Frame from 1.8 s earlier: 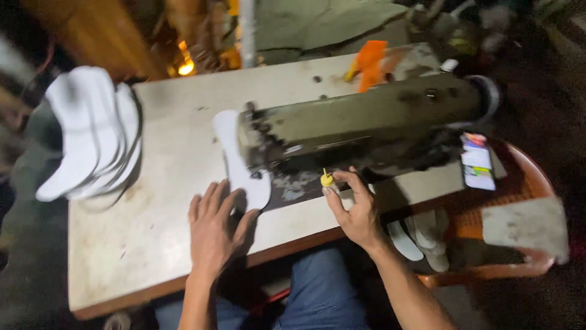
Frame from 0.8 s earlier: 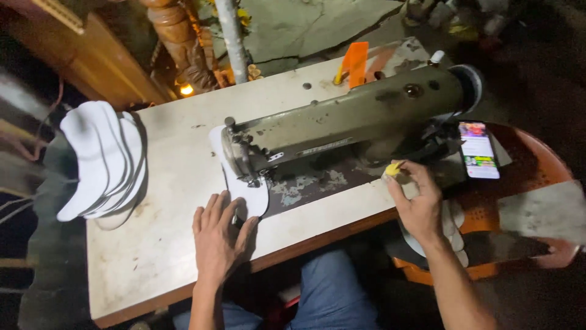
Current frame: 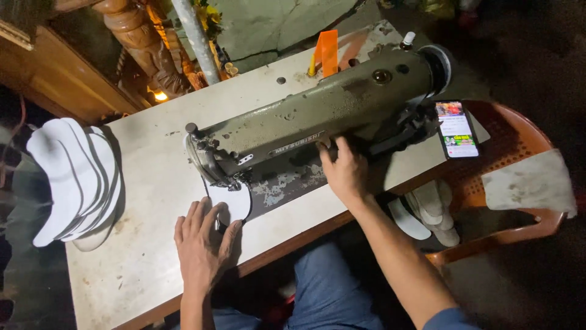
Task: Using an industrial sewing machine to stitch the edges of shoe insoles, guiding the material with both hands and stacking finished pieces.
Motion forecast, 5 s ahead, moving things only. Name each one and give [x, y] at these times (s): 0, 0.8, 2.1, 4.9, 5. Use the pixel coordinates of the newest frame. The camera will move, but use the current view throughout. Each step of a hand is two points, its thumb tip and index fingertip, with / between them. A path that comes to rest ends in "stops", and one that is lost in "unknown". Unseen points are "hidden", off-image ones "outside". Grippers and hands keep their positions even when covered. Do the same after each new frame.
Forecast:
white shoe insole: [220, 183] [220, 186] [217, 182] [209, 178] [209, 178]
sewing machine handwheel: [437, 70] [437, 70] [437, 70] [430, 67] [419, 74]
right hand: [320, 146]/[330, 146] [422, 176]/[428, 166] unknown

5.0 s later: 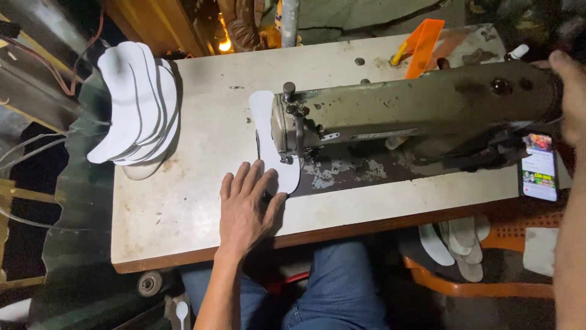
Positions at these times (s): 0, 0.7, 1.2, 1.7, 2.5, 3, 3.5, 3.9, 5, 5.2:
white shoe insole: [271, 144] [271, 142] [272, 143] [271, 140] [264, 131] [254, 133] [247, 147] [248, 167] [287, 204] [290, 199]
sewing machine handwheel: [553, 93] [557, 97] [566, 96] [583, 97] hidden hidden hidden hidden hidden hidden
left hand: [282, 195]/[273, 171] [282, 193]/[272, 170] [283, 193]/[273, 171] [283, 190]/[274, 167] [289, 179]/[275, 153] [287, 181]/[271, 159] [282, 183]/[271, 165] [280, 194]/[267, 175] [297, 264]/[289, 241] [299, 252]/[296, 244]
right hand: [554, 54]/[528, 68] [584, 88]/[567, 65] [555, 70]/[540, 64] [585, 52]/[560, 63] [324, 200]/[326, 178] [303, 196]/[300, 172] [303, 194]/[301, 170] [303, 195]/[302, 171] [311, 191]/[307, 169] [314, 190]/[307, 168]

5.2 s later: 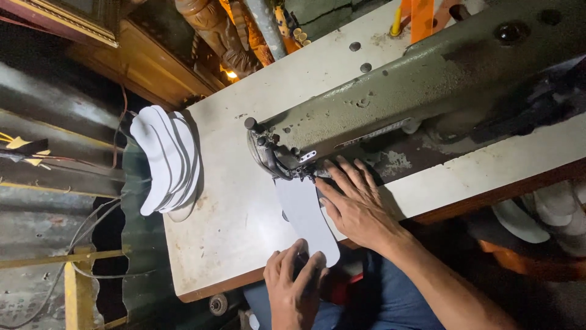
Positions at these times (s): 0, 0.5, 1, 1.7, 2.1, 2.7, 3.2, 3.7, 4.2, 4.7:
white shoe insole: [305, 215] [306, 206] [304, 196] [300, 187] [297, 180] [296, 171] [292, 164] [290, 154] [288, 145] [284, 139]
left hand: [325, 266]/[320, 260] [329, 254]/[326, 245] [326, 247]/[323, 234] [315, 239]/[313, 223] [308, 240]/[309, 216] [297, 226]/[302, 208] [295, 221]/[299, 202] [299, 206]/[296, 194] [298, 197]/[287, 181] [294, 191]/[284, 171]
right hand: [327, 201]/[316, 180] [330, 199]/[317, 181] [333, 200]/[317, 181] [333, 199]/[317, 181] [332, 199]/[317, 181] [329, 201]/[317, 182] [326, 199]/[317, 182] [320, 195]/[319, 181] stops

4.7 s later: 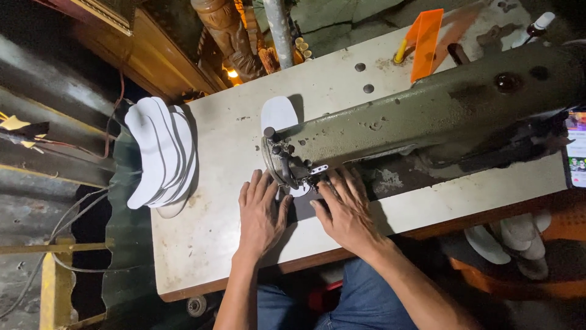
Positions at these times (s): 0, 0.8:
left hand: [291, 197]/[282, 177] [274, 190]/[275, 180]
right hand: [314, 202]/[319, 187] [368, 278]/[361, 261]

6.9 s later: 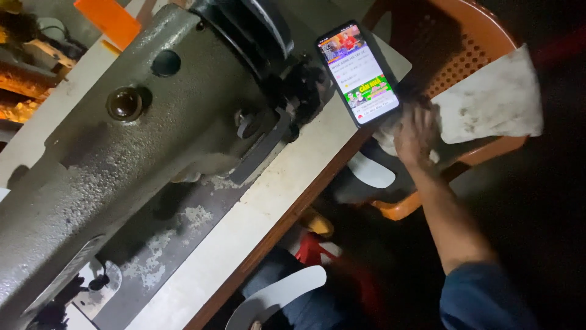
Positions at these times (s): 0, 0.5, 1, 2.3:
white shoe insole: hidden hidden [281, 291] outside
right hand: [400, 124]/[406, 103] [349, 184]/[355, 167] [509, 89]/[523, 86] [283, 288]/[268, 286]

